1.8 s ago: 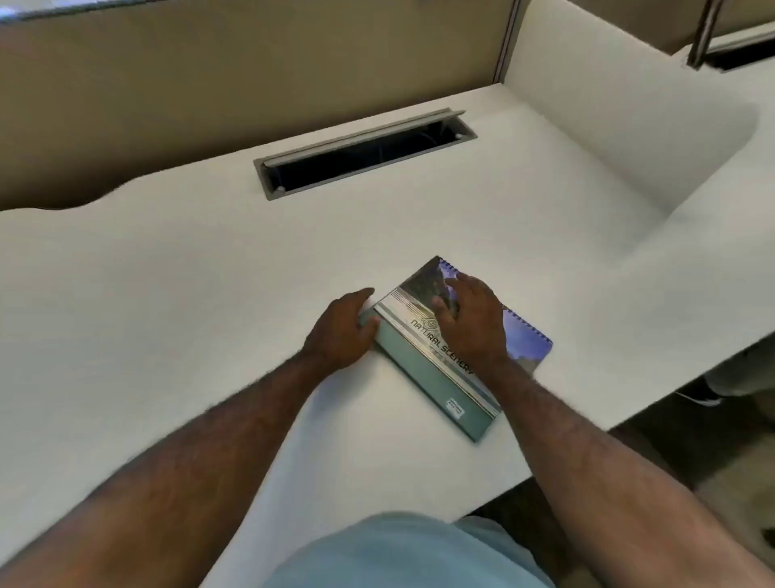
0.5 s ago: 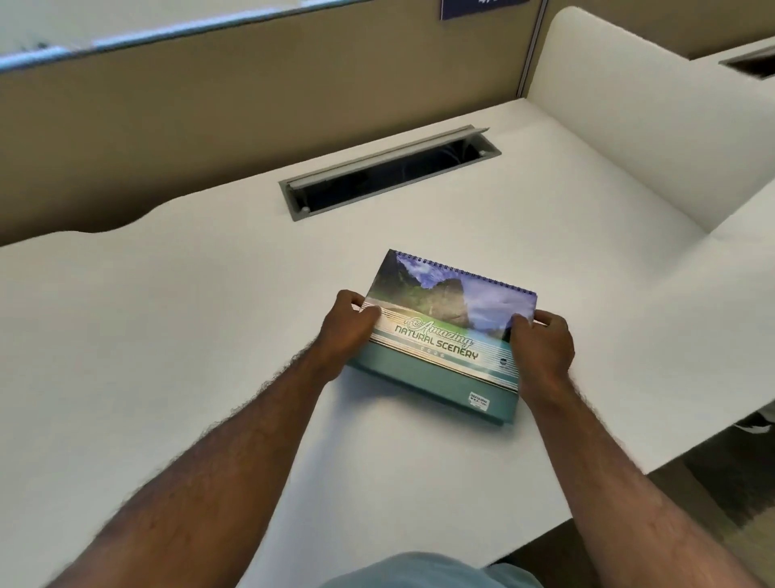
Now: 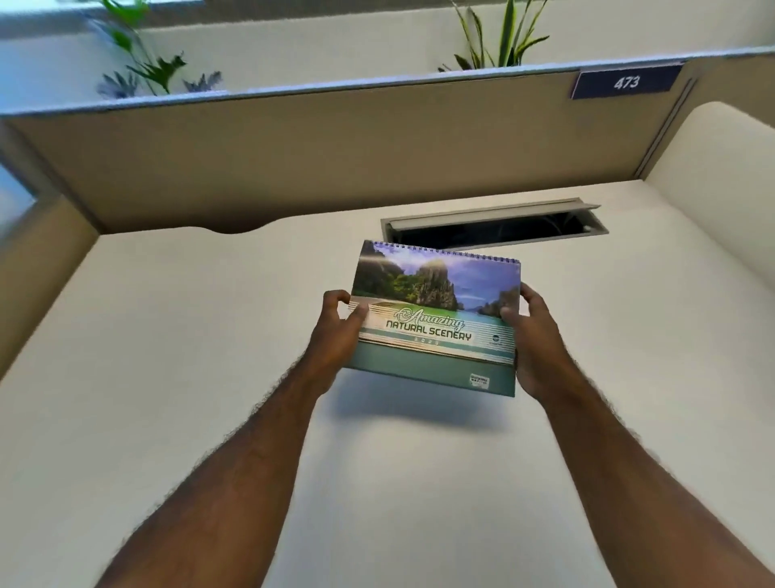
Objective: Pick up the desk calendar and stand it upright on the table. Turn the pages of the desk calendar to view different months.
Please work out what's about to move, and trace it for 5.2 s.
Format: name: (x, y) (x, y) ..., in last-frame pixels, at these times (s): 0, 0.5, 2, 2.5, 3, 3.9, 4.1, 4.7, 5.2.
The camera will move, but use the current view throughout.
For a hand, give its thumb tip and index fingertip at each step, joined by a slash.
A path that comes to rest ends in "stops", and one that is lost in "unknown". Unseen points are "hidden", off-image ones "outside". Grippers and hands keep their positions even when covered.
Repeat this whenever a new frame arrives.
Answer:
spiral-bound desk calendar: (434, 318) (341, 239) (310, 224) (312, 223) (314, 227) (304, 214) (307, 219) (311, 226) (314, 225)
left hand: (361, 301)/(354, 298) (276, 253)/(264, 239) (273, 276)/(253, 257) (270, 277)/(263, 257) (272, 282)/(264, 262) (277, 273)/(260, 254) (275, 273)/(260, 255) (272, 273)/(260, 258) (276, 274)/(275, 263)
right hand: (495, 310)/(506, 285) (403, 236)/(409, 192) (356, 229)/(367, 231) (366, 222)/(373, 234) (372, 221)/(371, 234) (348, 81)/(322, 121) (340, 119)/(332, 150) (342, 243)/(359, 225) (365, 220)/(355, 223)

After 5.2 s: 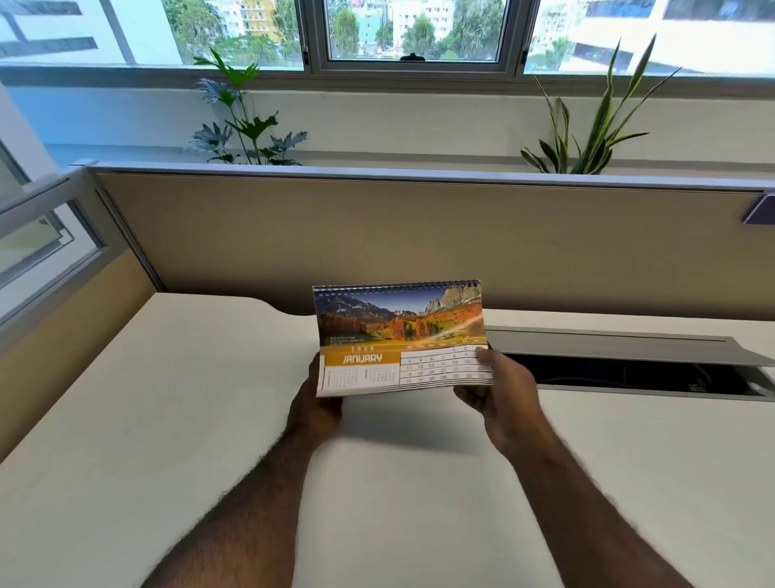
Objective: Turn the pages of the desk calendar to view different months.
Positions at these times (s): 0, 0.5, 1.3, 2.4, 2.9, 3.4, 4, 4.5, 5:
left hand: (342, 387)/(342, 369) (347, 388)/(325, 355) (345, 387)/(325, 356) (346, 387)/(322, 347) (344, 387)/(323, 349) (344, 389)/(323, 351) (345, 389)/(334, 366) (342, 389)/(320, 350) (338, 389)/(322, 349)
right hand: (476, 352)/(463, 354) (507, 207)/(456, 227) (438, 365)/(454, 345) (518, 209)/(473, 232) (483, 320)/(471, 328) (461, 354)/(471, 363) (498, 304)/(482, 330) (492, 204)/(460, 225) (462, 342)/(470, 333)

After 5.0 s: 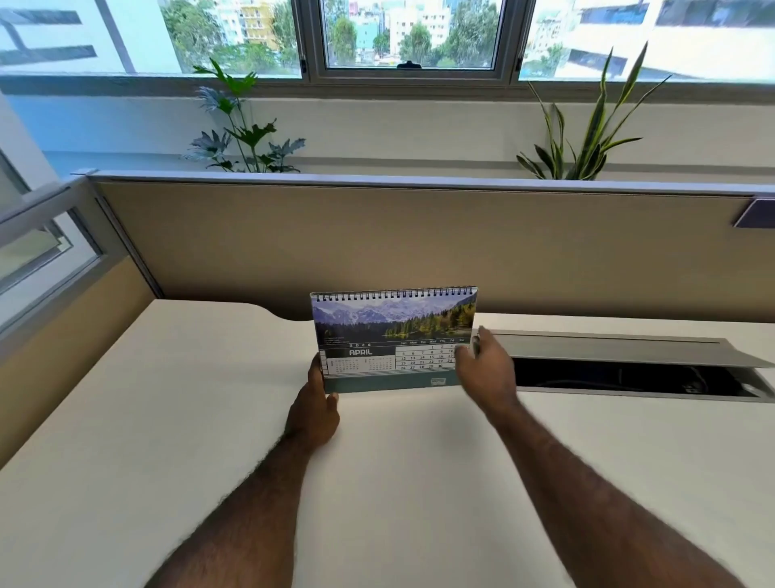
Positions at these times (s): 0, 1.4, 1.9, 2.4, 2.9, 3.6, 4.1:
left hand: (336, 395)/(320, 355) (339, 393)/(324, 362) (335, 394)/(324, 366) (336, 396)/(322, 368) (337, 395)/(322, 368) (337, 397)/(327, 366) (337, 396)/(321, 370)
right hand: (459, 347)/(467, 338) (501, 204)/(454, 231) (487, 291)/(474, 292) (435, 366)/(455, 348) (447, 354)/(462, 344) (463, 355)/(464, 369) (539, 282)/(473, 311)

